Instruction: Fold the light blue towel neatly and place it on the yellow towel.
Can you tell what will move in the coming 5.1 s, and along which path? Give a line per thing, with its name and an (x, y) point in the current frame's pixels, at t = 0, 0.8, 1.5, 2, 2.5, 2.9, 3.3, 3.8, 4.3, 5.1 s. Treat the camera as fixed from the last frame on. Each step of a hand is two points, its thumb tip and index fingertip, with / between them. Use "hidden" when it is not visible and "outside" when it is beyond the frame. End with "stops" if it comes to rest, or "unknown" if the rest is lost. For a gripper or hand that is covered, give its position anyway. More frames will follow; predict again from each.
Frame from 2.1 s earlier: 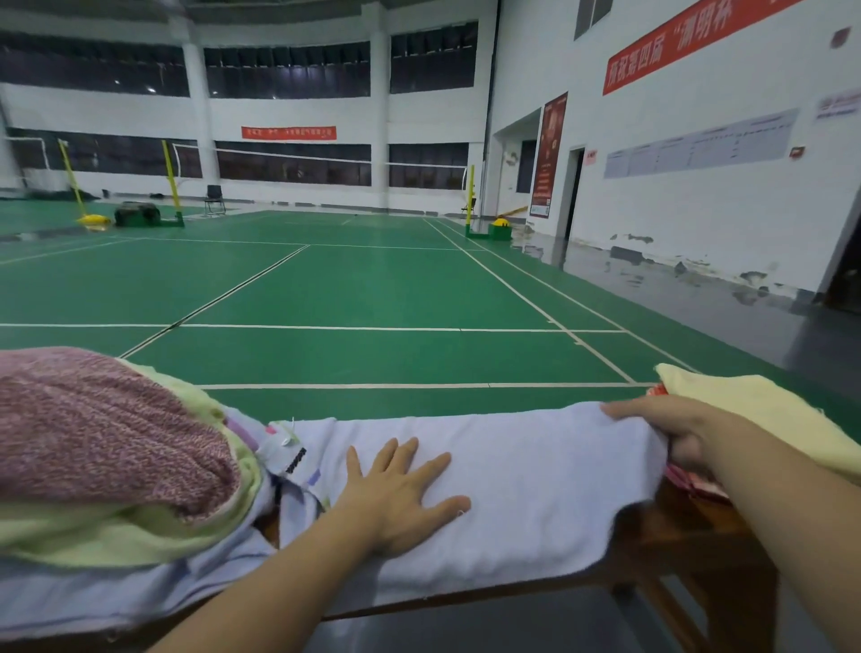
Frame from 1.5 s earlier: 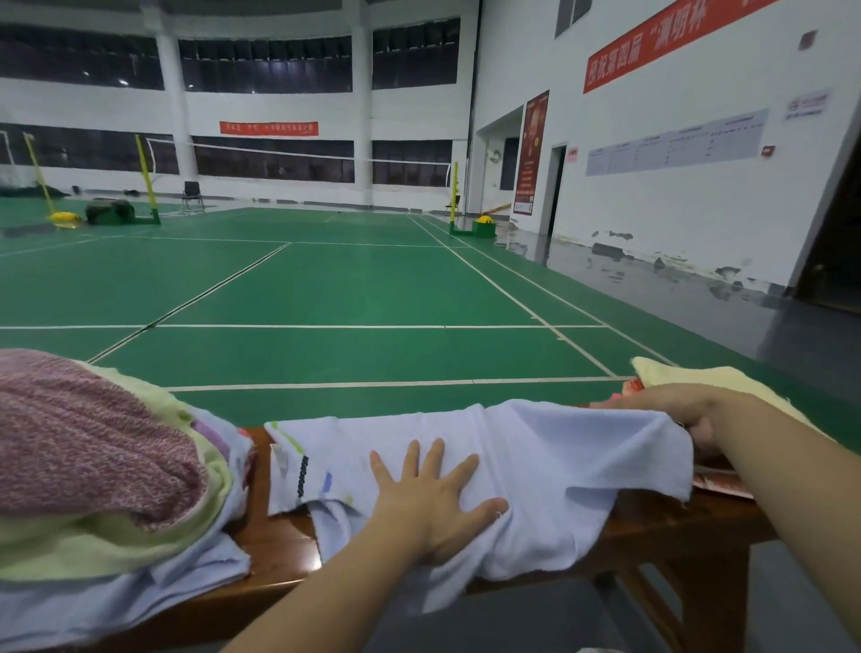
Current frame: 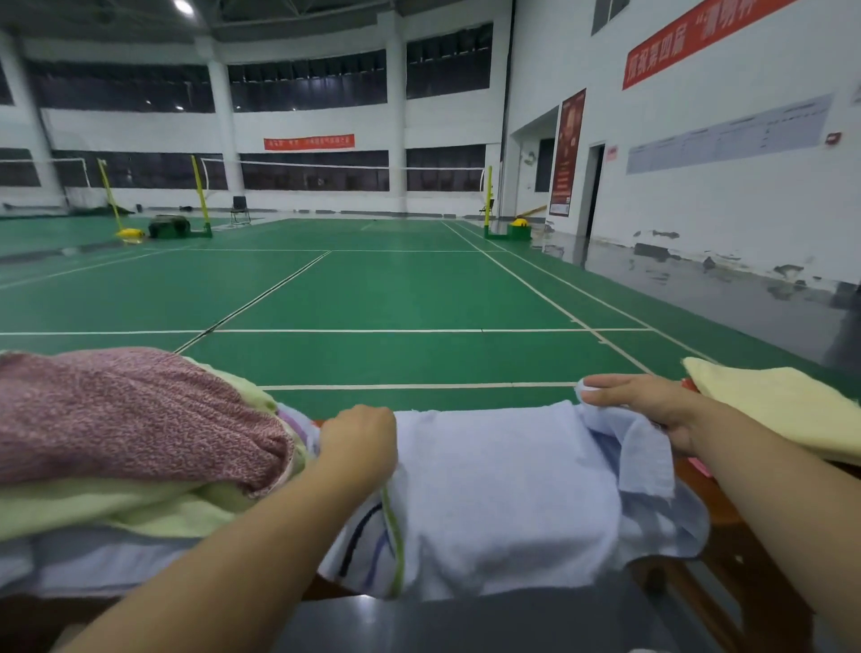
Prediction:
light blue striped towel: (511, 495) (506, 485) (521, 490) (523, 495) (509, 497) (507, 498) (527, 489) (458, 505) (467, 502) (471, 505)
left hand: (369, 442)/(377, 444) (438, 461)/(432, 431) (468, 469)/(464, 440) (462, 459)/(447, 435) (394, 418)/(383, 431) (386, 428)/(382, 398) (463, 463)/(441, 430) (388, 437)/(365, 460) (419, 455)/(422, 453) (419, 432)/(421, 423)
right hand: (578, 402)/(575, 387) (575, 428)/(590, 421) (590, 429)/(597, 424) (592, 435)/(602, 425) (591, 436)/(598, 428) (589, 441)/(597, 425) (568, 383)/(564, 347) (465, 396)/(459, 408) (490, 456)/(490, 433) (475, 429)/(491, 454)

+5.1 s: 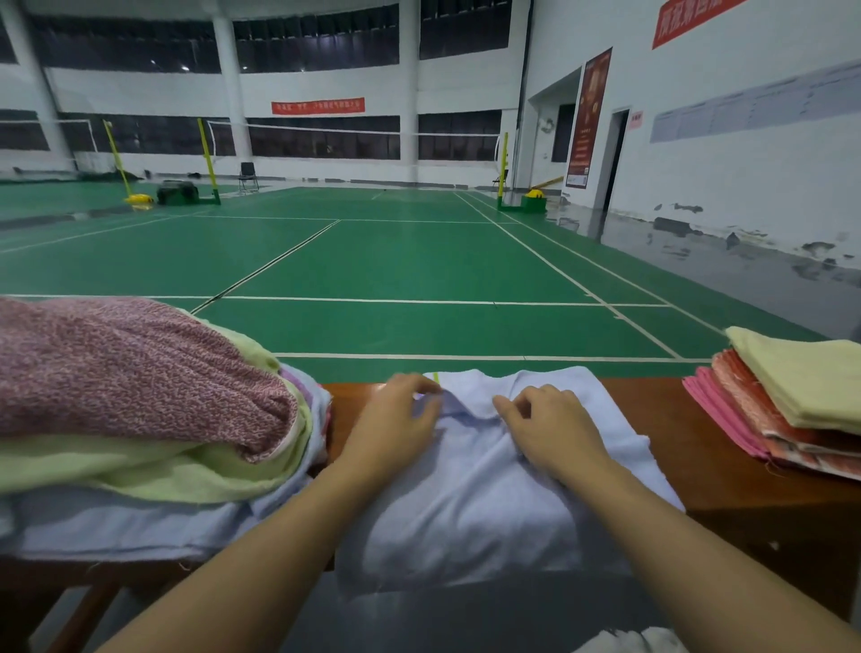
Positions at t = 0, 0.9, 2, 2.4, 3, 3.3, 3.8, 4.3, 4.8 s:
light blue striped towel: (491, 478) (465, 476) (478, 473) (483, 475) (483, 480) (485, 478) (496, 469) (497, 470) (495, 450)
left hand: (437, 398)/(438, 389) (381, 363)/(379, 340) (397, 396)/(410, 368) (381, 379)/(399, 352) (442, 406)/(416, 385) (461, 433)/(437, 393) (421, 427)/(417, 406) (396, 433)/(392, 414) (391, 389)/(377, 389)
right hand: (498, 398)/(513, 424) (449, 352)/(454, 358) (512, 368)/(505, 374) (522, 369)/(515, 375) (510, 421)/(506, 389) (513, 403)/(517, 377) (566, 437)/(555, 412) (567, 439)/(563, 418) (572, 393)/(587, 401)

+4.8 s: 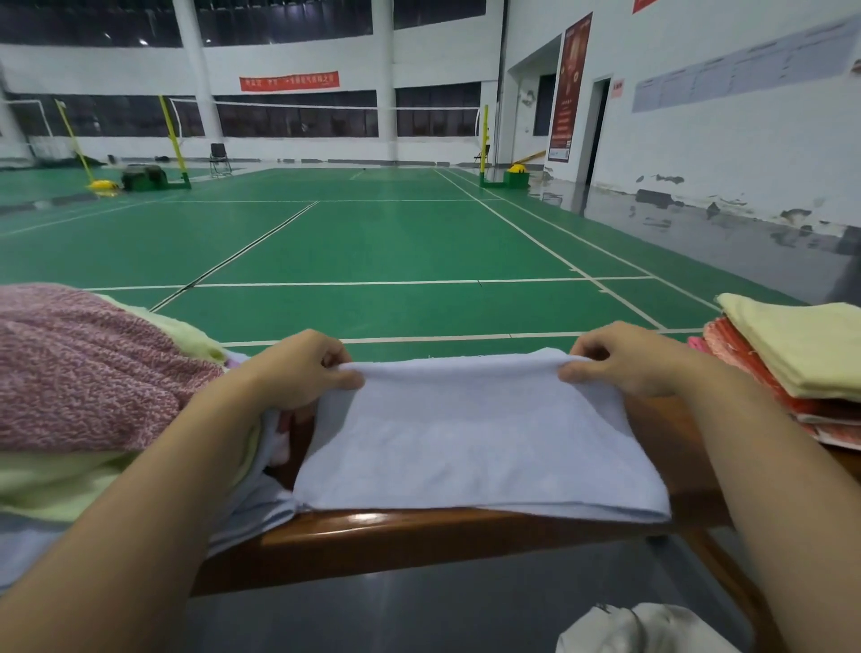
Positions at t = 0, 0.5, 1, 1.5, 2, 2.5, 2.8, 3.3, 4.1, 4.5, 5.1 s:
light blue striped towel: (478, 438) (456, 338) (469, 417) (476, 414) (515, 406) (518, 413) (537, 413) (476, 411) (467, 417) (467, 369) (579, 346)
left hand: (362, 377)/(346, 377) (346, 286)/(337, 301) (375, 381)/(336, 411) (463, 414)/(444, 375) (505, 409)/(481, 368) (453, 369)/(431, 344) (441, 387)/(424, 359) (390, 354)/(384, 350) (440, 383)/(399, 390) (433, 330)/(429, 347) (531, 336)/(518, 317)
right hand: (558, 372)/(575, 380) (564, 296)/(570, 305) (572, 338)/(601, 394) (541, 382)/(580, 386) (588, 354)/(595, 340) (631, 348)/(630, 347) (636, 372)/(644, 373) (486, 336)/(485, 322) (482, 388)/(521, 395) (490, 333)/(504, 341) (624, 299)/(630, 289)

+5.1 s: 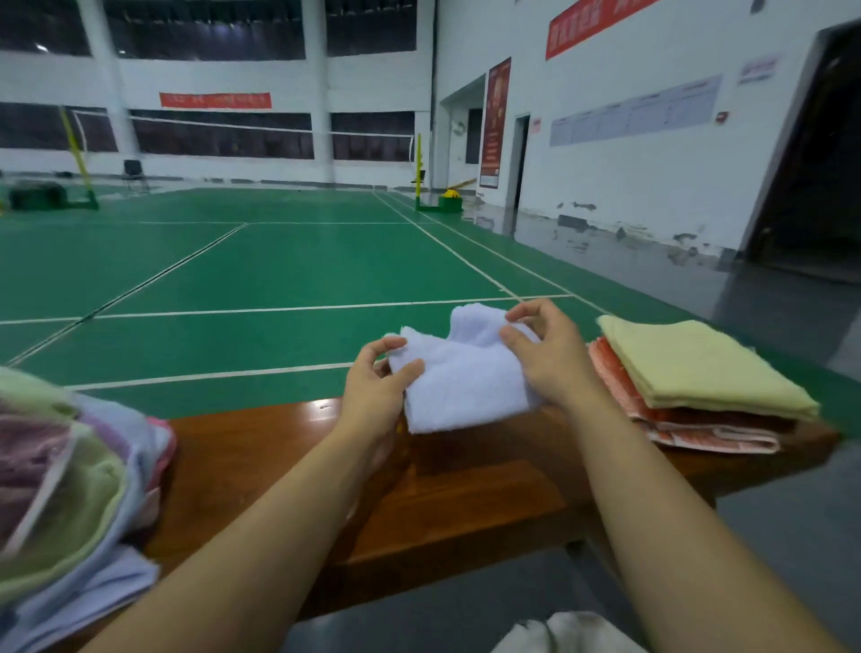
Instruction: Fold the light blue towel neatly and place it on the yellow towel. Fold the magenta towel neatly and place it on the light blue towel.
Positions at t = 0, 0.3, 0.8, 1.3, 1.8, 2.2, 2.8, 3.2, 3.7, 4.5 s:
light blue striped towel: (467, 373) (631, 293) (680, 358) stops
magenta speckled towel: (27, 471) (27, 471) (27, 471) (27, 471) (27, 471) outside outside (251, 392) (371, 466) (403, 451)
left hand: (421, 367)/(409, 348) (570, 285)/(570, 268) (658, 357)/(639, 340) (582, 310)/(560, 288) (108, 260)/(93, 227) outside outside (230, 330)/(208, 338) (321, 443)/(303, 446) (346, 431)/(345, 425)
right hand: (502, 327)/(507, 318) (678, 254)/(663, 240) (686, 353)/(683, 348) (628, 305)/(623, 282) (180, 276)/(194, 239) outside (155, 176)/(178, 204) (474, 365)/(497, 357) (401, 433)/(406, 410) (418, 404)/(424, 401)

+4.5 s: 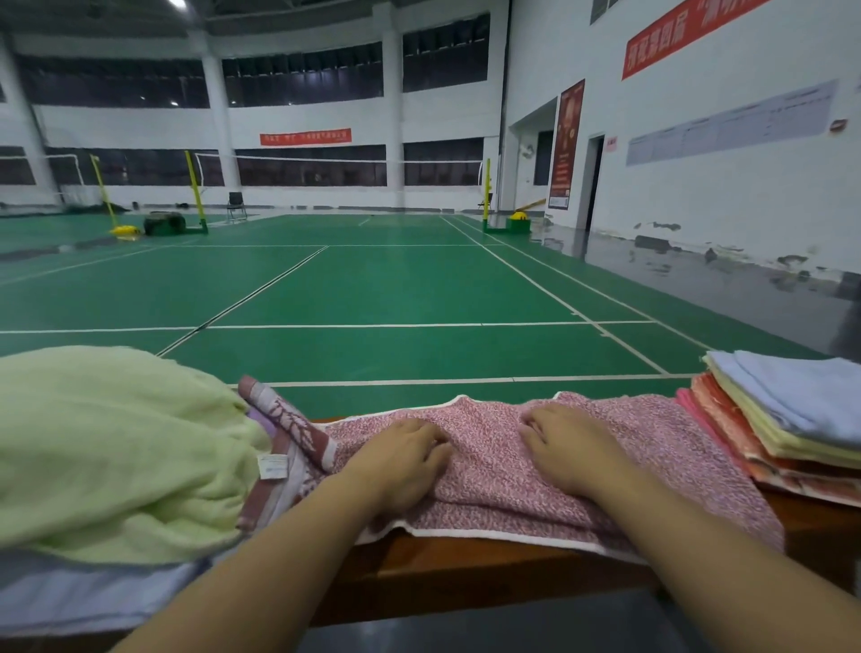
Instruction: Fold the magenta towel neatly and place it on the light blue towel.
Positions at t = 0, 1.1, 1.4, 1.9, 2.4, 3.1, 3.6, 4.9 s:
magenta speckled towel: (498, 469) (530, 477) (524, 491) (533, 493) (509, 499) (493, 497) (468, 506) (566, 493)
left hand: (453, 443)/(448, 438) (412, 491)/(399, 429) (411, 521)/(412, 464) (462, 452)/(434, 418) (470, 494)/(449, 443) (539, 480)/(513, 444) (541, 487)/(507, 436) (665, 426)/(636, 411)
right hand: (518, 424)/(520, 421) (450, 430)/(466, 429) (478, 433)/(487, 440) (596, 445)/(599, 421) (686, 464)/(698, 458) (653, 388)/(640, 380) (546, 437)/(541, 449) (723, 312)/(722, 319)

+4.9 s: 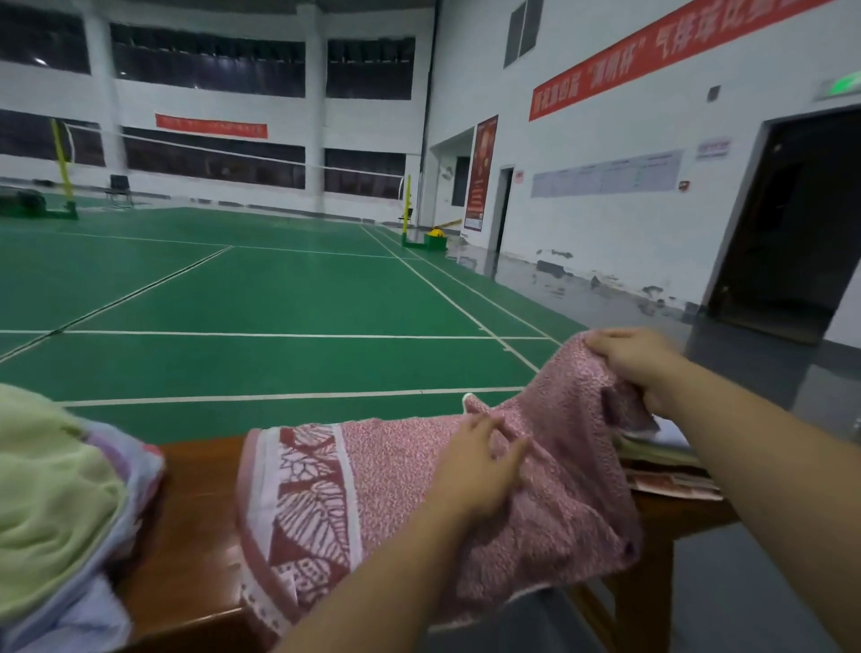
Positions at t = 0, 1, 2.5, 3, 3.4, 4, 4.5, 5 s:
magenta speckled towel: (444, 505) (403, 548) (387, 548) (422, 521) (420, 522) (401, 522) (390, 525) (353, 531)
left hand: (531, 436)/(511, 423) (284, 471)/(257, 497) (281, 499)/(267, 517) (282, 512)/(275, 505) (234, 594)/(277, 507) (332, 492)/(306, 425) (291, 496)/(280, 454) (246, 478)/(197, 442)
right hand: (579, 335)/(578, 341) (327, 474)/(338, 494) (413, 401)/(400, 431) (322, 459)/(335, 468) (335, 458)/(341, 462) (322, 376)/(316, 401) (326, 381)/(313, 398) (425, 454)/(449, 456)

